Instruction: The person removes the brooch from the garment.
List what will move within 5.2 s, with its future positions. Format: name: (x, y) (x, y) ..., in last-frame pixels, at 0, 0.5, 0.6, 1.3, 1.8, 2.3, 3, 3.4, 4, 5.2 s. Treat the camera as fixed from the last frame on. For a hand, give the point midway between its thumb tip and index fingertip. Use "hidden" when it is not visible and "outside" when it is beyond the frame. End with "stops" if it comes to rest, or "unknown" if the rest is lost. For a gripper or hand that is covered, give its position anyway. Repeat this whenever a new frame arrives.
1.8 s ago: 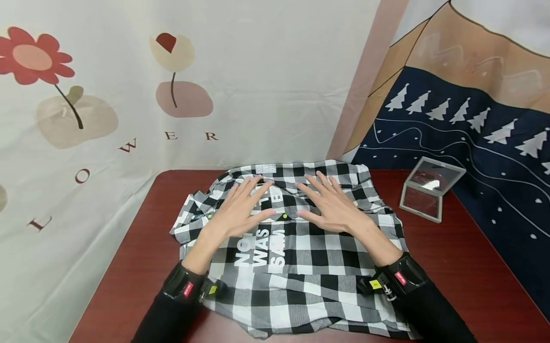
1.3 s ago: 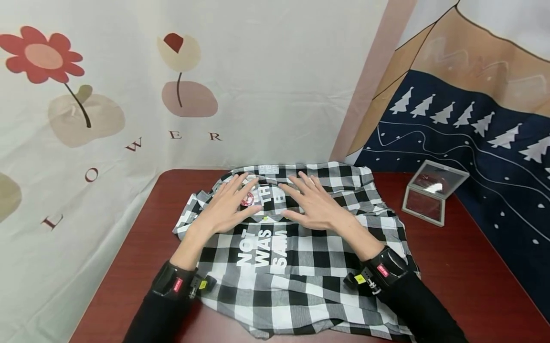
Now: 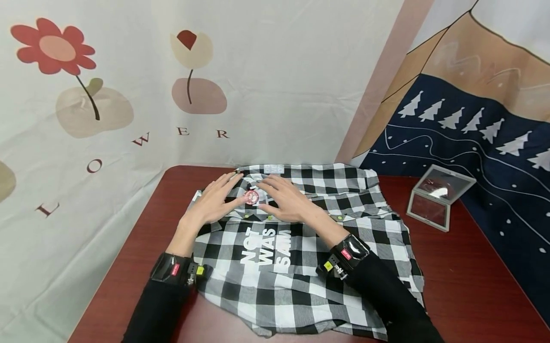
round pink and white brooch: (252, 197) (252, 197) (252, 197) (250, 199) (250, 198) (249, 197) (250, 191) (250, 191) (250, 187) (251, 186)
left hand: (244, 186) (243, 187) (244, 188) (246, 194) (244, 199) (242, 200) (243, 200) (244, 199) (248, 190) (248, 188)

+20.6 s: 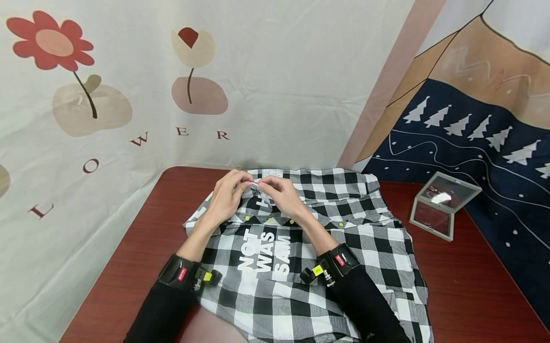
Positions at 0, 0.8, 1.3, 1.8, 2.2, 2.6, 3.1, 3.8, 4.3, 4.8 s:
round pink and white brooch: (255, 184) (255, 182) (255, 181) (256, 181) (256, 181) (256, 180) (259, 180) (262, 179) (266, 175) (268, 173)
left hand: (253, 183) (252, 180) (250, 185) (254, 189) (254, 189) (253, 189) (253, 189) (250, 190) (244, 193) (243, 199)
right hand: (258, 185) (259, 185) (261, 181) (260, 182) (260, 183) (260, 183) (260, 182) (265, 178) (269, 175) (270, 173)

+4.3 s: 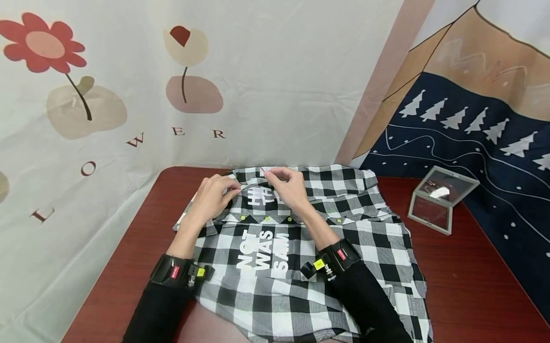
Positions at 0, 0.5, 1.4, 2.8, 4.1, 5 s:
round pink and white brooch: (263, 173) (265, 171) (274, 172) (311, 180) (305, 191) (302, 193)
left hand: (241, 192) (240, 198) (260, 206) (269, 174) (298, 185) (297, 191)
right hand: (266, 173) (267, 171) (276, 173) (317, 182) (309, 189) (308, 187)

